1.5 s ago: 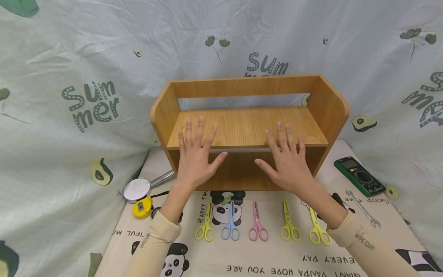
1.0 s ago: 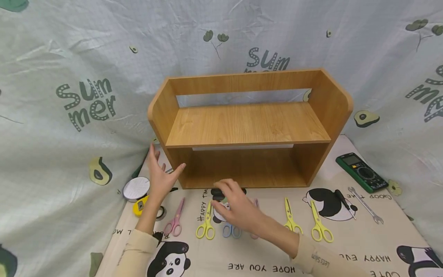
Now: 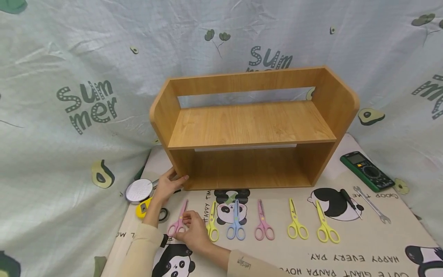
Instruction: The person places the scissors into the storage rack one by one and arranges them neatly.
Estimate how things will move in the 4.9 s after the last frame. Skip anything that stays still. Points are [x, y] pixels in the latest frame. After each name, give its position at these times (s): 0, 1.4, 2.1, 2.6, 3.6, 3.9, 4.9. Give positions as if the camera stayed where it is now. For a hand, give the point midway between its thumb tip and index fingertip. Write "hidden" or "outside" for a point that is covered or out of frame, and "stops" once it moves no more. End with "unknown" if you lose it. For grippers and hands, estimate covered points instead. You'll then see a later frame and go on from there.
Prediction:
pink scissors: [180, 221] [181, 222] [181, 222] [182, 222] [198, 191] [200, 172] [186, 128]
right hand: [174, 225] [177, 230] [178, 229] [180, 229] [197, 200] [199, 180] [183, 133]

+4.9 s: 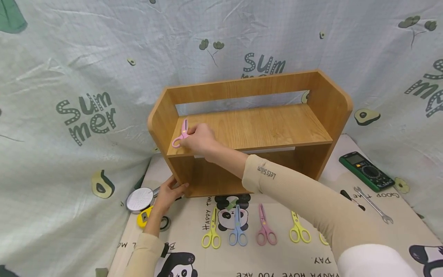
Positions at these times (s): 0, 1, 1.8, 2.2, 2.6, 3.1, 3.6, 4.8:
right hand: [180, 140] [175, 144] [173, 146] [185, 153] [200, 186] [211, 220] [211, 235] [213, 237]

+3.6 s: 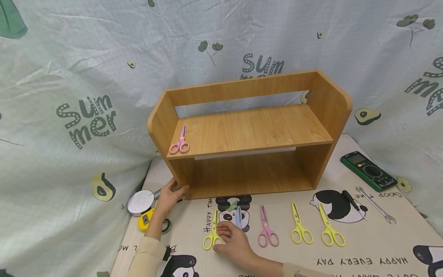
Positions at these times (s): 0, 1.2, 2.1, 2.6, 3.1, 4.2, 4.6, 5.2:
yellow scissors: [214, 232] [213, 231] [214, 228] [215, 225] [218, 205] [211, 146] [204, 135] [202, 139]
right hand: [212, 237] [214, 239] [213, 233] [215, 232] [219, 213] [213, 152] [204, 139] [201, 143]

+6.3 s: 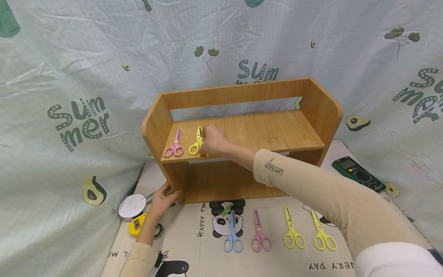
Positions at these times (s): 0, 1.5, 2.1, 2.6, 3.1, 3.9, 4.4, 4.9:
right hand: [200, 146] [229, 213] [234, 236] [231, 241] [232, 240] [233, 236] stops

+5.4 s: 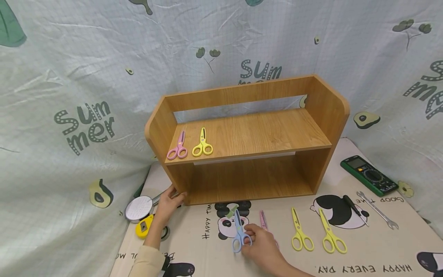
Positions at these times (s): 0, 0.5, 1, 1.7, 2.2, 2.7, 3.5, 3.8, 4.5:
blue scissors: [240, 232] [240, 223] [236, 200] [234, 148] [230, 139] stops
right hand: [242, 239] [241, 232] [237, 208] [234, 155] [229, 145] stops

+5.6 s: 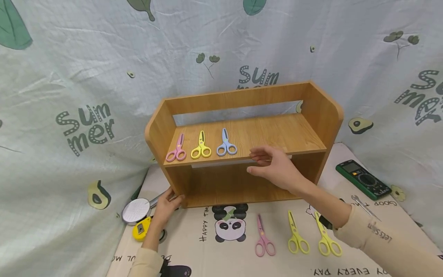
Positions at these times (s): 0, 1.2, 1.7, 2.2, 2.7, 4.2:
pink scissors: [262, 237] [262, 237] [263, 236] [264, 237] [264, 239] [273, 208]
right hand: [246, 160] [262, 238] [261, 242] [263, 244] [262, 245] [274, 214]

